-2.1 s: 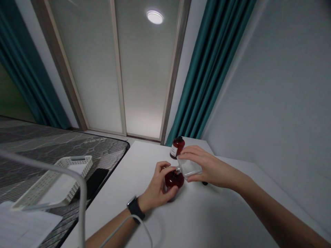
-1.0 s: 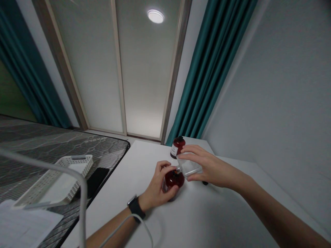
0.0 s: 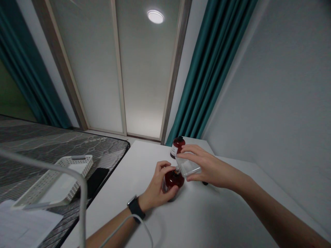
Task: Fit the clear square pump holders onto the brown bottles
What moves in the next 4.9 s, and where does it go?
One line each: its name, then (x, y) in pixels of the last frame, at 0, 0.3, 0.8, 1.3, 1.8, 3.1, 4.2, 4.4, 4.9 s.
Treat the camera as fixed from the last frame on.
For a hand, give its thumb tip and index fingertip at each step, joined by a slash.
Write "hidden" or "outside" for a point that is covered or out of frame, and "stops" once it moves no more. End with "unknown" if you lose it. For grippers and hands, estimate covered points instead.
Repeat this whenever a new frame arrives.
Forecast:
clear square bottle: (188, 166) (188, 166) (188, 166) (188, 166) (188, 166) (195, 167) (195, 177) (196, 177) (205, 175)
left hand: (176, 186)/(176, 169) (176, 187)/(177, 169) (175, 187)/(176, 169) (176, 187)/(177, 169) (176, 187)/(177, 169) (176, 186)/(175, 167) (179, 188)/(178, 168) (180, 185)/(176, 168) (176, 185)/(186, 167)
right hand: (185, 180)/(174, 159) (186, 181)/(175, 158) (186, 181)/(174, 158) (187, 181)/(174, 158) (186, 181)/(174, 159) (188, 179)/(181, 155) (197, 179)/(200, 164) (197, 179)/(202, 166) (207, 174)/(212, 165)

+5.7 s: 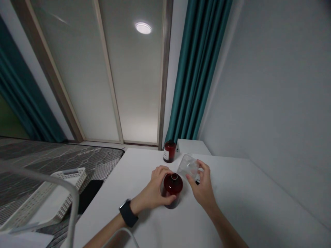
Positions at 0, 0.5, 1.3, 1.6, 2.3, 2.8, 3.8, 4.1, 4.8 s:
clear square bottle: (188, 167) (178, 159) (165, 155) (161, 159) (161, 159) (161, 159) (172, 153) (172, 154) (173, 155)
left hand: (172, 197)/(175, 176) (166, 161)/(166, 151) (162, 158)/(162, 148) (159, 162)/(158, 152) (160, 162)/(156, 151) (160, 162)/(156, 151) (169, 160)/(172, 145) (167, 164)/(171, 145) (168, 165)/(174, 145)
right hand: (188, 173)/(196, 161) (179, 167)/(183, 151) (175, 188)/(178, 173) (168, 188)/(173, 173) (170, 185)/(172, 171) (180, 174)/(176, 168) (178, 158)/(177, 142) (177, 162)/(179, 141) (180, 165)/(176, 143)

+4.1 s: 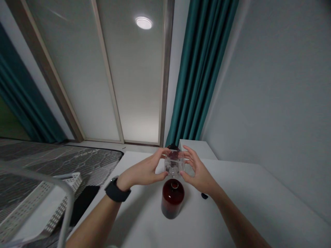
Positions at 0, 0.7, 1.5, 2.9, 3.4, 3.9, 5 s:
left hand: (168, 174)/(173, 151) (169, 176)/(177, 151) (170, 177)/(177, 153) (169, 178)/(175, 160) stops
right hand: (180, 172)/(182, 147) (183, 175)/(179, 150) (186, 178)/(178, 152) (186, 180)/(177, 156) (186, 178)/(178, 156) (188, 179)/(179, 157) (189, 178)/(180, 157)

